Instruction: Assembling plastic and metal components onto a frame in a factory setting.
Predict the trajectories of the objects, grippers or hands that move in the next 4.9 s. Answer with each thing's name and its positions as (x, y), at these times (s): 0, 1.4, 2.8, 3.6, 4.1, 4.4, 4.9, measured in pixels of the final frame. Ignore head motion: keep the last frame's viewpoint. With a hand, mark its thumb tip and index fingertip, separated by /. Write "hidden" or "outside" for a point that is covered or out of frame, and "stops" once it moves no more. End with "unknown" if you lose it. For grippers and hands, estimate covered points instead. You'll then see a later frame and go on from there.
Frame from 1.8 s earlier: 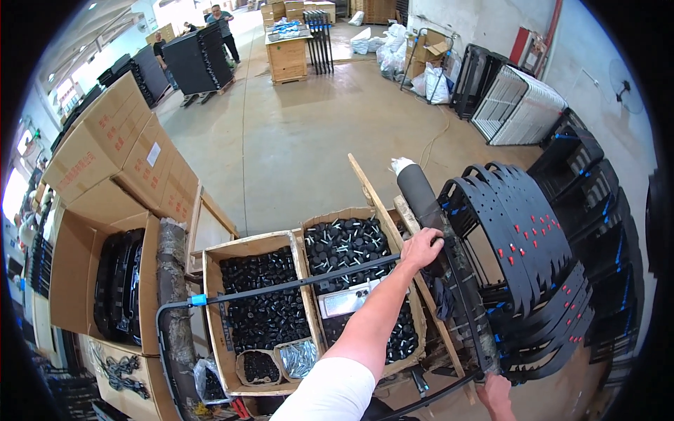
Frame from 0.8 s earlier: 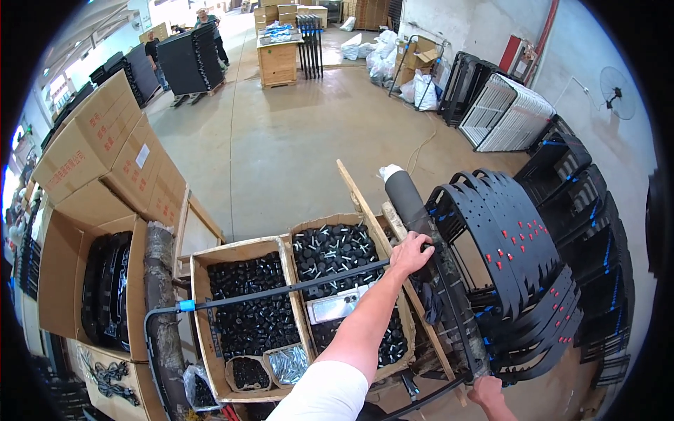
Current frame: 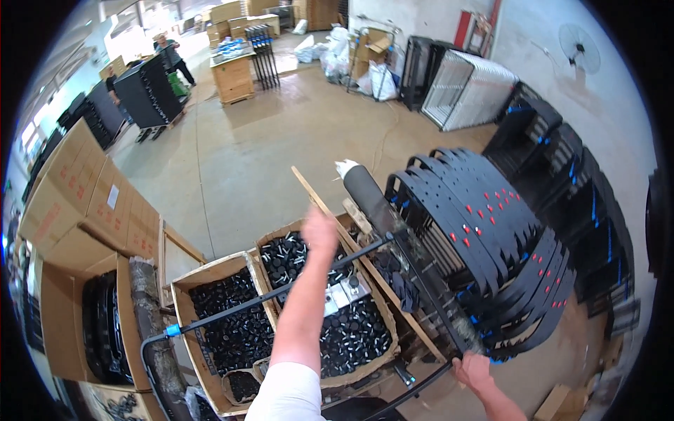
black tubular metal frame with blue clips: (282, 289) (277, 292) (257, 286) (254, 306) (254, 301) (254, 304) (252, 298)
black threaded foot knob: hidden hidden hidden hidden (300, 276) (296, 278) (298, 371)
black threaded foot knob: hidden hidden hidden hidden (300, 276) (296, 278) (294, 379)
left hand: (341, 217)/(327, 209) (287, 329)/(285, 325) outside/(301, 420) outside outside outside (286, 384)/(290, 371)
right hand: (454, 362)/(467, 361) (424, 307)/(432, 303) (381, 218)/(392, 219) (317, 302)/(314, 291) (286, 288)/(288, 282) (296, 282)/(298, 279) (298, 376)/(299, 371)

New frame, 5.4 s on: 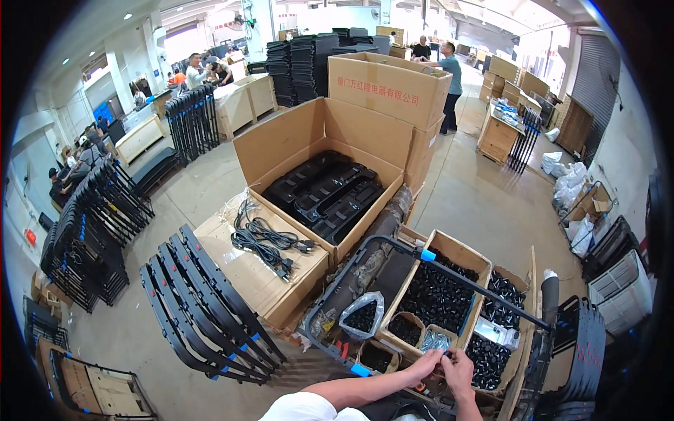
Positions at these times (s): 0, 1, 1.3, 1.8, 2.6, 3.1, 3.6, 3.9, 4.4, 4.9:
black threaded foot knob: (453, 358) (495, 284) (493, 285) (487, 282) (489, 282) (485, 282) (491, 284) (492, 282) (493, 281) (488, 284)
black threaded foot knob: (444, 355) (407, 390) (408, 394) (410, 394) (430, 405) (437, 410) (446, 405) (442, 405) (447, 407) (438, 402)
left hand: (440, 349)/(444, 353) (411, 394)/(408, 385) (411, 398)/(409, 388) (413, 399)/(412, 388) (430, 417)/(436, 406) (437, 417)/(444, 406) (440, 411)/(450, 401) (440, 408)/(444, 404) (446, 409)/(447, 406) (436, 409)/(441, 402)
right hand: (445, 359)/(451, 352) (492, 290)/(489, 281) (494, 291)/(489, 283) (485, 287)/(489, 286) (486, 287)/(491, 285) (485, 283)/(490, 278) (494, 291)/(496, 282) (491, 283)/(496, 282) (490, 281)/(497, 282) (487, 287)/(494, 288)

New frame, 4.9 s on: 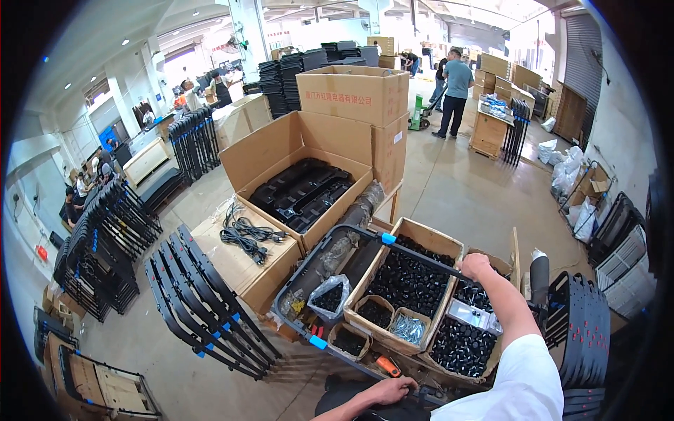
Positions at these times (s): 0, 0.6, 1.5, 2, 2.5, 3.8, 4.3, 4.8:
black threaded foot knob: (463, 266) (462, 265) (467, 268) (464, 269) (456, 267) (459, 271) (457, 275) (450, 271)
right hand: (461, 269)/(471, 271) (461, 265)/(472, 267) (470, 271)/(471, 268) (468, 270)/(469, 266) (462, 272)/(463, 268) (465, 282)/(466, 277) (453, 279)/(458, 275) (448, 276)/(455, 276)

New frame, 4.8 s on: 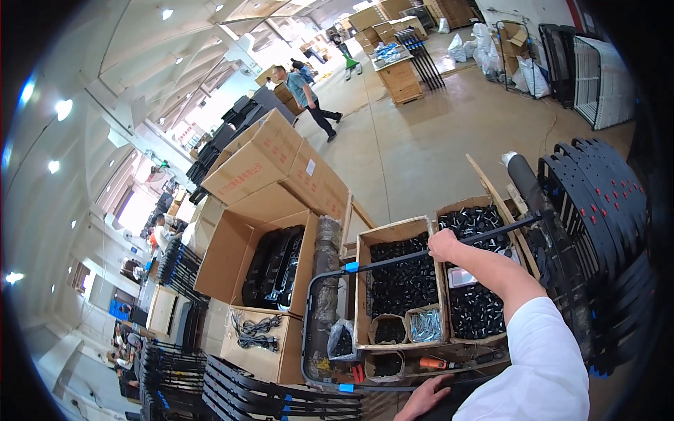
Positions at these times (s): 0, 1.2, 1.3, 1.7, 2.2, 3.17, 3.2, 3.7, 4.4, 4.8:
black tubular metal frame with blue clips: (423, 254) (395, 277) (399, 275) (414, 266) (416, 263) (434, 250) stops
black power cord: (256, 325) (256, 325) (256, 325) (256, 325) (256, 325) (256, 325) (256, 325) (265, 322) (260, 342) (243, 340)
left hand: (447, 390)/(450, 376) (376, 383)/(375, 377) (383, 379)/(381, 376) (388, 372)/(387, 371) (386, 375)/(389, 373) (266, 317)/(268, 319) (267, 316)/(267, 320) (262, 319)/(267, 323) (259, 334)/(262, 335) (256, 341)/(259, 338)
right hand: (431, 256)/(439, 249) (466, 363)/(483, 373) (471, 377)/(484, 379) (487, 371)/(494, 363) (484, 372)/(491, 364) (480, 378)/(486, 370) (488, 385)/(493, 374) (464, 383)/(472, 370) (466, 375)/(475, 366) (460, 375)/(470, 362)

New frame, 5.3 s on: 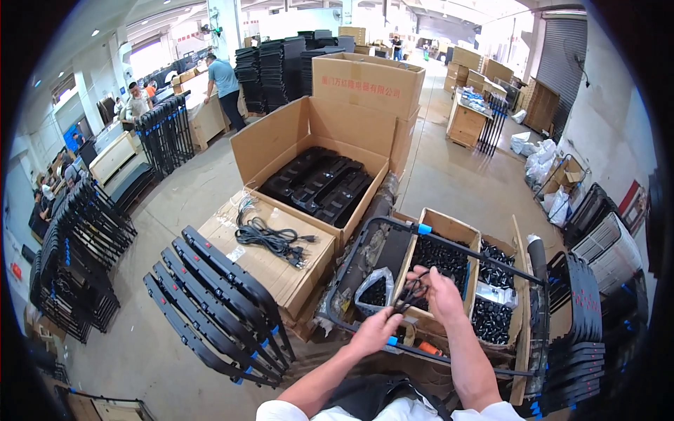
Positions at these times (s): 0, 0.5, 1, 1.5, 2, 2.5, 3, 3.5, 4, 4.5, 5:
black power cord: (411, 295) (402, 310) (414, 338) (403, 338) (413, 381) (391, 389) (363, 380) (354, 367) (354, 356) (349, 357) (345, 353)
left hand: (398, 316)/(397, 316) (404, 325)/(405, 339) (398, 365)/(393, 367) (318, 351)/(322, 338) (370, 354)/(380, 348) (357, 361)/(360, 355) (343, 371)/(356, 358) (342, 342)/(345, 346) (345, 333)/(351, 337) (340, 336)/(342, 340) (342, 334)/(343, 340)
right hand: (430, 272)/(413, 273) (438, 237)/(429, 242) (476, 247)/(466, 252) (407, 354)/(393, 351) (403, 389)/(393, 382) (391, 394)/(384, 386) (373, 389)/(368, 382) (359, 377)/(356, 372) (358, 371)/(356, 367) (351, 372)/(350, 369) (347, 371)/(345, 368)

